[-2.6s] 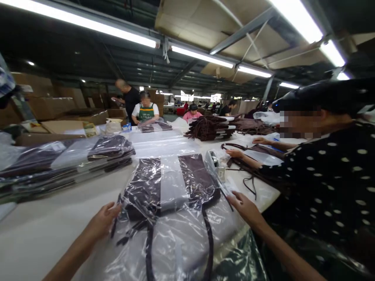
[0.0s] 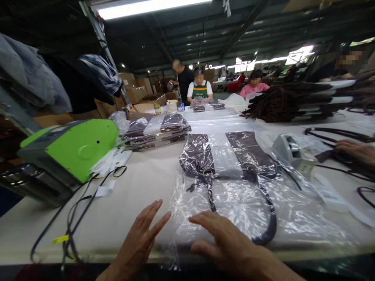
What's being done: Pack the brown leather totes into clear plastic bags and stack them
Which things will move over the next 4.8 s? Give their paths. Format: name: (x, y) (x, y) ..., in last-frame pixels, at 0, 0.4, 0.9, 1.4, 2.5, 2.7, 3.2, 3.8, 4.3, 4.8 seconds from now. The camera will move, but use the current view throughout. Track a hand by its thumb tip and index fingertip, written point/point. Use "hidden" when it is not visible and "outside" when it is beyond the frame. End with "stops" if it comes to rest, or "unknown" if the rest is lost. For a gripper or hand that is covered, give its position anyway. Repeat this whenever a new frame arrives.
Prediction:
left hand: (152, 226)/(168, 215) (177, 210)/(179, 212) (191, 174)/(189, 176) (188, 168)/(185, 172) (217, 168)/(215, 167) (217, 167)/(215, 168) (217, 168)/(214, 170) stops
right hand: (195, 250)/(190, 219) (195, 255)/(187, 220) (220, 178)/(223, 179) (222, 165)/(224, 170) (232, 169)/(233, 171) (259, 156)/(258, 158) (307, 151)/(307, 158) (312, 161)/(317, 163) (249, 165)/(252, 170) (225, 173)/(231, 175)

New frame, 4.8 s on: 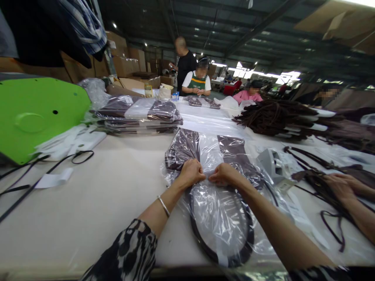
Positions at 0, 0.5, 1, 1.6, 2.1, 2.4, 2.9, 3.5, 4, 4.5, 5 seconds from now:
brown leather tote with white paper band: (212, 159) (212, 159) (212, 159) (210, 158) (205, 153) stops
clear plastic bag: (215, 183) (214, 184) (215, 185) (213, 184) (203, 179) (207, 180) (210, 186) (200, 172) (197, 167) (198, 166) (203, 166)
left hand: (202, 176)/(202, 177) (201, 175)/(201, 177) (204, 176)/(201, 174) (175, 164)/(169, 162) (176, 147)/(177, 136) (186, 189)/(193, 184) (188, 207)/(193, 202) (175, 233)/(178, 228) (189, 243)/(178, 225) (167, 219)/(170, 223) (181, 180)/(180, 180)
right hand: (210, 179)/(216, 182) (214, 177)/(222, 178) (218, 179)/(225, 177) (242, 177)/(253, 167) (242, 187)/(249, 177) (261, 236)/(262, 243) (273, 257)/(269, 229) (230, 180)/(228, 176) (202, 158)/(203, 162) (199, 165)/(201, 166) (198, 165)/(201, 165)

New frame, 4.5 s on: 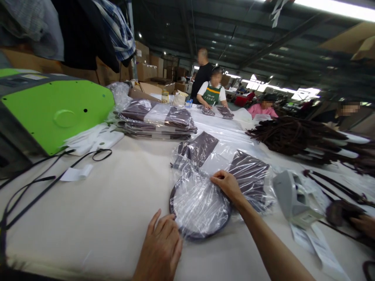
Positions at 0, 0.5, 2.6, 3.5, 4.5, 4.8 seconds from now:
left hand: (180, 234)/(183, 239) (196, 193)/(195, 192) (207, 174)/(206, 173) (208, 174)/(206, 173) (203, 166)/(204, 165) (201, 174)/(202, 174)
right hand: (213, 178)/(214, 180) (211, 178)/(214, 178) (299, 210)/(305, 222) (211, 178)/(217, 176) (211, 177)/(215, 177) (207, 173)/(210, 173)

